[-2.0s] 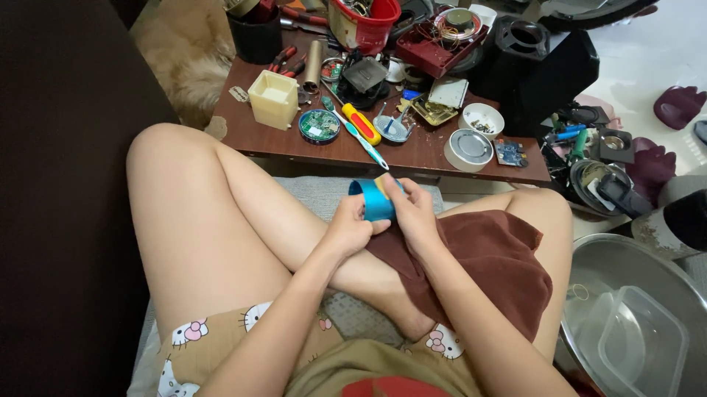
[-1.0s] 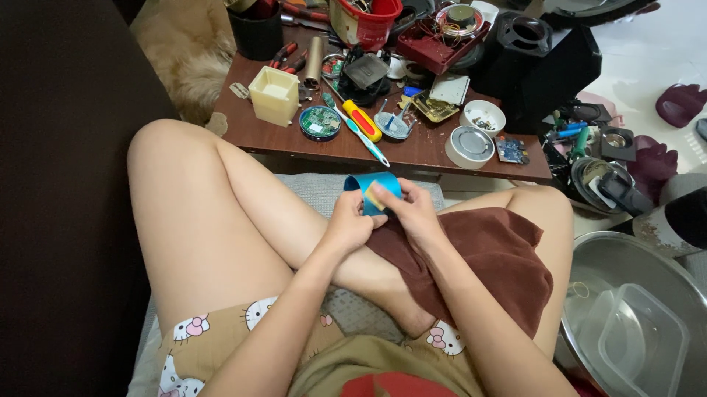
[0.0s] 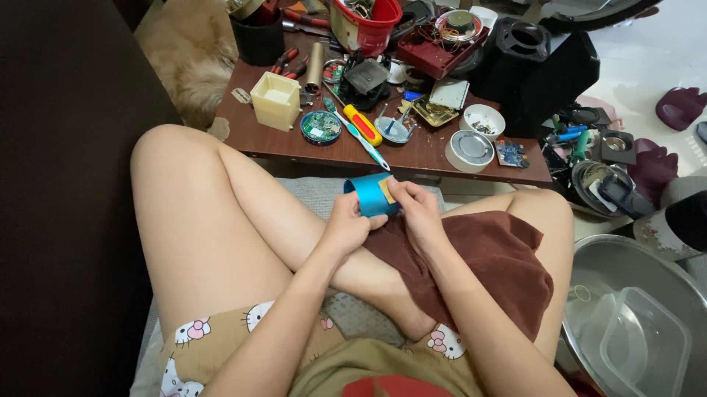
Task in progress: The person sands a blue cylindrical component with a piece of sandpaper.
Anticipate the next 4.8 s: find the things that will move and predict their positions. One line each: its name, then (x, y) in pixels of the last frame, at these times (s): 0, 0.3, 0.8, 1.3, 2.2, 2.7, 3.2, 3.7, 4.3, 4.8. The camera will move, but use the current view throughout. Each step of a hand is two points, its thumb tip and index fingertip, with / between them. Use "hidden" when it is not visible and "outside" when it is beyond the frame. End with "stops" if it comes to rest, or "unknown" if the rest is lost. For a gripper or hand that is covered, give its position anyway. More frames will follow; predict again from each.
blue cylindrical shell: (371, 194) (377, 201) (374, 201) (380, 202) (381, 205) (382, 205) (374, 197) (382, 202) stops
left hand: (386, 219)/(387, 202) (386, 226)/(387, 209) (380, 225)/(384, 208) (387, 230)/(390, 217) (381, 231)/(388, 221) (384, 233)/(384, 222) (387, 224)/(391, 207) (380, 228)/(383, 224) (387, 228)/(387, 221) (384, 227)/(388, 215)

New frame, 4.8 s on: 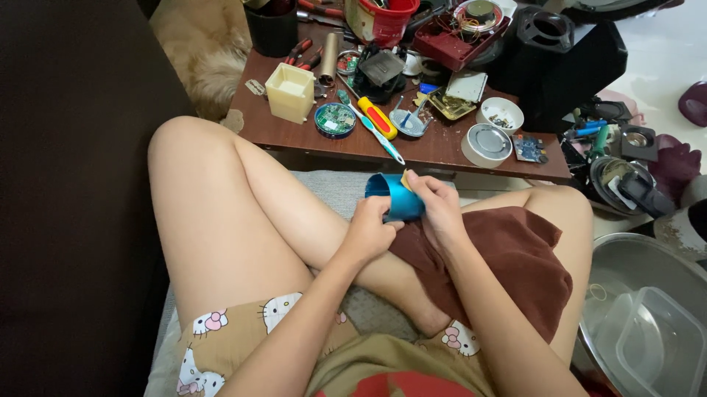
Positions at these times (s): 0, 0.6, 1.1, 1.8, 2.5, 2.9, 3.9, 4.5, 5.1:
small tan sandpaper piece: (407, 180) (399, 184) (407, 177) (395, 197) (398, 197) (410, 180) (403, 184) (398, 190) (413, 178)
left hand: (396, 223)/(400, 210) (390, 227)/(396, 225) (395, 227)/(392, 223) (399, 215)/(400, 205) (399, 216)/(401, 204) (399, 227)/(399, 218) (397, 224)/(398, 217) (397, 219)/(396, 209) (397, 224)/(400, 213)
right hand: (414, 175)/(406, 184) (405, 181)/(401, 185) (415, 173)/(407, 184) (397, 193)/(397, 186) (402, 189)/(400, 185) (418, 175)/(406, 182) (410, 178)/(402, 183) (403, 185)/(401, 184) (420, 173)/(410, 186)

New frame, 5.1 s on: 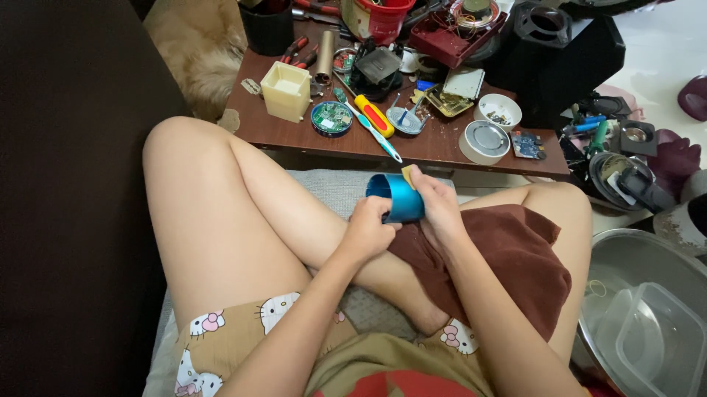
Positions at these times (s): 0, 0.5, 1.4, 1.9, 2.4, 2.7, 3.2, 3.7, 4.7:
blue cylindrical shell: (394, 197) (386, 188) (390, 182) (389, 180) (396, 184) (402, 190) (396, 185) stops
small tan sandpaper piece: (410, 176) (398, 190) (405, 193) (404, 194) (410, 184) (421, 178) (411, 184) (414, 179) (402, 191)
left hand: (394, 222)/(398, 212) (398, 218)/(400, 205) (377, 176)/(385, 179) (385, 185)/(391, 181) (394, 196)/(392, 206) (401, 203)/(390, 215) (395, 197)/(392, 206) (393, 195)/(390, 205) (394, 194)/(398, 201)
right hand: (417, 171)/(407, 184) (402, 184)/(400, 184) (413, 184)/(408, 181) (410, 182)/(410, 185) (419, 175)/(417, 173) (430, 170)/(421, 176) (417, 175)/(413, 179) (422, 172)/(418, 181) (405, 186)/(405, 178)

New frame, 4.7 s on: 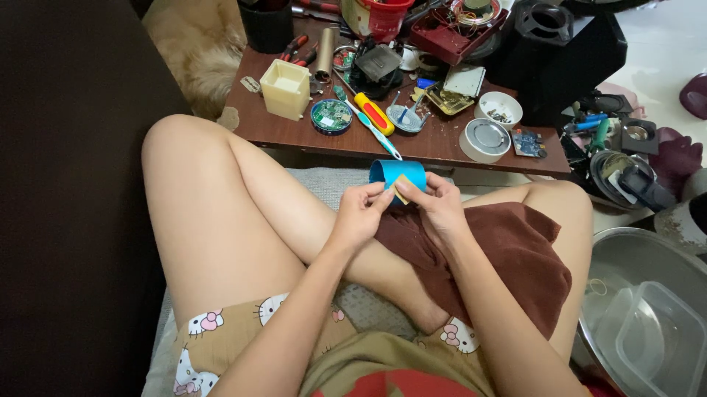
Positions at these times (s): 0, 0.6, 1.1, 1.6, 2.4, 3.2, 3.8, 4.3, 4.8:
small tan sandpaper piece: (401, 190) (402, 189) (409, 179) (411, 183) (403, 183) (403, 186) (413, 176) (406, 183) (405, 178)
left hand: (393, 193)/(398, 199) (394, 195)/(379, 209) (401, 201)/(386, 213) (393, 192)/(392, 201) (401, 199)/(395, 205) (401, 205)/(389, 209) (400, 200)/(391, 208) (391, 189)/(392, 192) (404, 205)/(401, 205)
right hand: (404, 184)/(405, 177) (405, 183)/(404, 178) (415, 175)/(409, 177) (416, 176)/(412, 182) (407, 179)/(404, 178) (406, 182)/(404, 180) (416, 174)/(408, 174) (410, 180)/(408, 179) (408, 176)/(407, 182)

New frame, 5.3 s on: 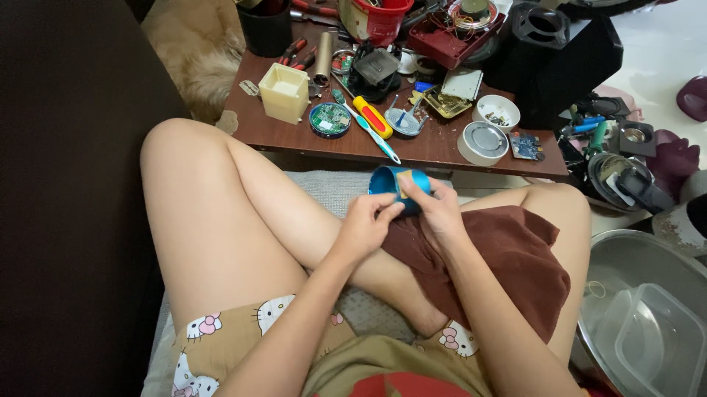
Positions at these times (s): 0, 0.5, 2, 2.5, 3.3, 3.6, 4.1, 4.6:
blue cylindrical shell: (399, 190) (400, 186) (384, 195) (390, 182) (381, 180) stops
small tan sandpaper piece: (404, 183) (424, 180) (390, 176) (371, 181) (376, 176) (390, 170) (382, 174) (385, 175)
left hand: (401, 205)/(389, 210) (397, 203)/(399, 191) (370, 173)/(378, 183) (353, 167)/(380, 175) (347, 165)/(373, 169) (350, 165)/(373, 172) (349, 165)/(367, 175) (347, 165)/(365, 174)
right hand: (407, 181)/(402, 180) (428, 175)/(421, 179) (396, 188)/(394, 172) (375, 203)/(366, 179) (375, 203)/(371, 172) (380, 198)/(384, 166) (379, 201)/(377, 170) (381, 199)/(379, 172)

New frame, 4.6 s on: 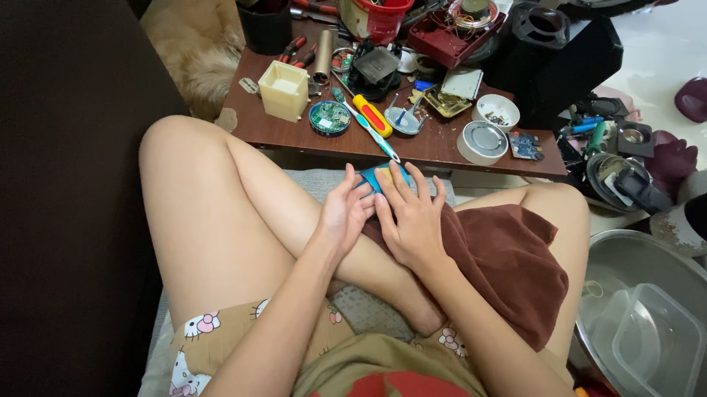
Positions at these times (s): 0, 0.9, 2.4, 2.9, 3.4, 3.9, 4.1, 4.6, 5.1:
blue cylindrical shell: (382, 180) (382, 180) (392, 187) (385, 183) (392, 201) (384, 197) (383, 194) (389, 187) (393, 184)
left hand: (347, 165)/(364, 174) (349, 166)/(374, 170) (355, 165)/(388, 177) (347, 165)/(380, 176) (388, 188)/(390, 192) (373, 180)/(381, 188) (384, 189)/(395, 186) (395, 201)/(403, 211) (386, 194)/(396, 189)
right hand: (381, 200)/(379, 173) (380, 201)/(378, 175) (384, 201)/(380, 177) (379, 206)/(375, 185) (394, 195)/(395, 175) (392, 196)/(391, 173) (387, 199)/(384, 175) (394, 194)/(391, 171) (386, 198)/(385, 173)

